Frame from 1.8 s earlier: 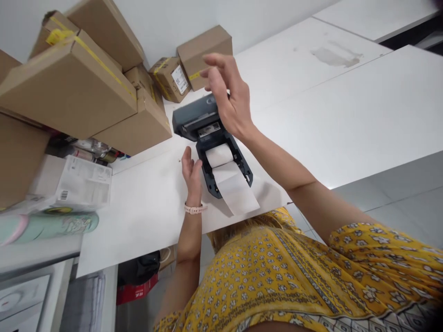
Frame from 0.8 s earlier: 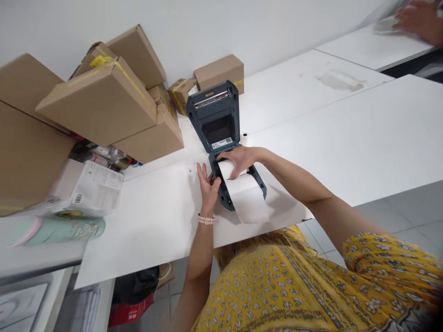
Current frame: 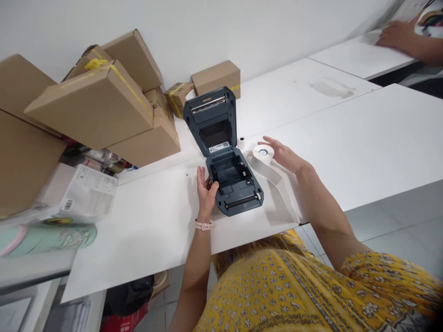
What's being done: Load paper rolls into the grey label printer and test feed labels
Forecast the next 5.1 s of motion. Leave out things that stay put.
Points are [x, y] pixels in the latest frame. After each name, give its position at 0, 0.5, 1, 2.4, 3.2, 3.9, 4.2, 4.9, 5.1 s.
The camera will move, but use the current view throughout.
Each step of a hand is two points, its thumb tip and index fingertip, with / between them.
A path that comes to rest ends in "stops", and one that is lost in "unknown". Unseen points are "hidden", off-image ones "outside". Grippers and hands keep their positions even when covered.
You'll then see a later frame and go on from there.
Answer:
small white paper roll: [242, 142] [241, 140] [247, 185] [228, 180] stops
left hand: [219, 178]/[200, 165] [218, 179]/[200, 165] [219, 178]/[200, 165] [220, 179]/[208, 165] [240, 200]/[241, 187] [245, 204]/[243, 188] [245, 206]/[244, 189] [271, 248]/[268, 221] [273, 268]/[273, 241]
right hand: [269, 149]/[260, 138] [240, 144]/[243, 141] [253, 180]/[234, 173] [231, 194]/[221, 178] [230, 199]/[221, 166] [240, 205]/[223, 166] [241, 205]/[222, 167] [233, 65]/[218, 77] [253, 92]/[222, 113]

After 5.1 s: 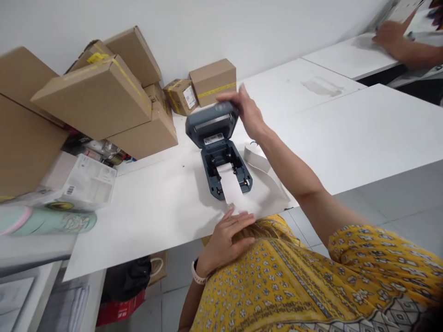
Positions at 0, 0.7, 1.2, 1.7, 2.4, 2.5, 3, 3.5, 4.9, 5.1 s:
grey label printer: [217, 149] [223, 165] [222, 165] [221, 165] [224, 165] [224, 164] [218, 147] [215, 147] [219, 154] [219, 155]
small white paper roll: [224, 169] [224, 169] [224, 169] [224, 169] [224, 169] [224, 169] [224, 169] [224, 169] [250, 110] [242, 127]
left hand: [256, 239]/[258, 218] [222, 196]/[226, 209] [241, 195]/[240, 199] [238, 196]/[238, 204] [210, 192]/[204, 178] [206, 190]/[202, 174] [214, 164]/[200, 148] [217, 166]/[202, 150] [212, 166]/[202, 151] [212, 166]/[202, 151]
right hand: [239, 83]/[214, 103] [239, 171]/[228, 170] [240, 171]/[228, 170] [229, 180]/[227, 176] [245, 183]/[243, 161] [248, 181]/[245, 157] [214, 95]/[215, 67] [215, 139]/[210, 140] [243, 110]/[240, 106] [236, 129]/[235, 126]

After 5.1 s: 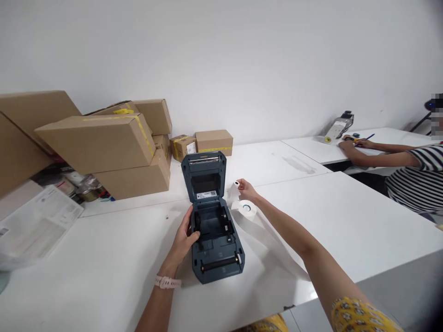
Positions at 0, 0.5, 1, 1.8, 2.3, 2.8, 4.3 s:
large white label roll: [247, 210] [246, 210] [234, 216] [212, 228] [211, 225] [210, 226] [213, 224]
left hand: [200, 228]/[192, 206] [201, 228]/[193, 206] [202, 230]/[193, 206] [200, 233]/[194, 205] [200, 232]/[193, 207] [199, 231]/[194, 207] [248, 273]/[225, 233]
right hand: [230, 188]/[229, 184] [247, 213]/[242, 199] unknown

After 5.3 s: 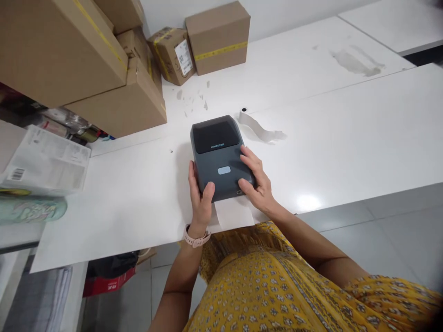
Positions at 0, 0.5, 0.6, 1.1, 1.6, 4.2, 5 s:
grey label printer: [220, 159] [222, 158] [222, 159] [223, 158] [217, 157] [227, 151] [215, 132]
left hand: [210, 181]/[193, 160] [197, 199]/[192, 190] [201, 209]/[210, 217] [233, 209]/[229, 225] [170, 155]/[182, 168] unknown
right hand: [239, 181]/[238, 157] [241, 179]/[233, 166] [241, 179]/[232, 167] [240, 179]/[232, 168] [216, 190]/[224, 181] [264, 135]/[245, 107] [220, 126]/[217, 113]

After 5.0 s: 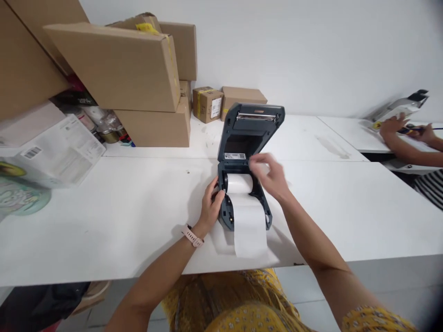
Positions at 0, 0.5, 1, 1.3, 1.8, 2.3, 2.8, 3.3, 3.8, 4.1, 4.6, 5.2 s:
large white label roll: [239, 184] [259, 184] [284, 193] [275, 192] stops
small white paper roll: [259, 158] [259, 158] [259, 158] [259, 158] [258, 160] [251, 183] [239, 192] stops
left hand: [223, 189]/[219, 176] [223, 189]/[220, 176] [236, 203]/[242, 188] [233, 199]/[237, 195] [221, 188]/[226, 195] [222, 188]/[227, 196] [227, 190]/[231, 196] [228, 192]/[232, 195] [227, 192]/[232, 195] [227, 192]/[232, 195] [228, 194]/[233, 191] [232, 199]/[238, 197]
right hand: [255, 163]/[251, 153] [257, 201]/[241, 165] [276, 202]/[277, 173] [291, 182]/[287, 160] [257, 165]/[252, 159] [261, 190]/[244, 178] [240, 192]/[229, 188] [240, 204]/[232, 189] [240, 211]/[238, 191] [239, 210]/[237, 191] [239, 211]/[233, 184] [239, 212]/[231, 180]

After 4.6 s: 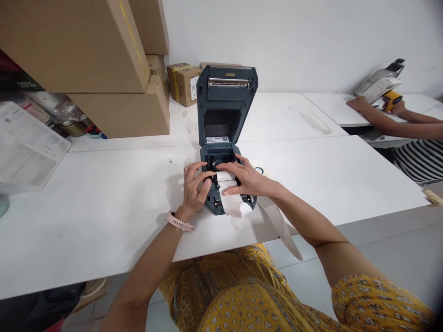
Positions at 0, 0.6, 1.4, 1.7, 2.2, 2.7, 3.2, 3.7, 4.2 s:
grey label printer: [223, 146] [223, 146] [227, 151] [235, 178] [234, 180] [233, 176] stops
left hand: [209, 179]/[216, 176] [214, 184]/[221, 182] [198, 182]/[206, 171] [251, 260]/[263, 243] [220, 193]/[199, 175] [227, 189]/[213, 174] [215, 218]/[218, 230] [243, 211]/[243, 226] [213, 210]/[216, 230]
right hand: [222, 195]/[215, 169] [223, 197]/[213, 165] [253, 49]/[229, 81] [262, 182]/[238, 166] [253, 196]/[243, 176] [247, 191]/[252, 166] [245, 192]/[234, 182] [243, 194]/[234, 182] [237, 200]/[233, 189]

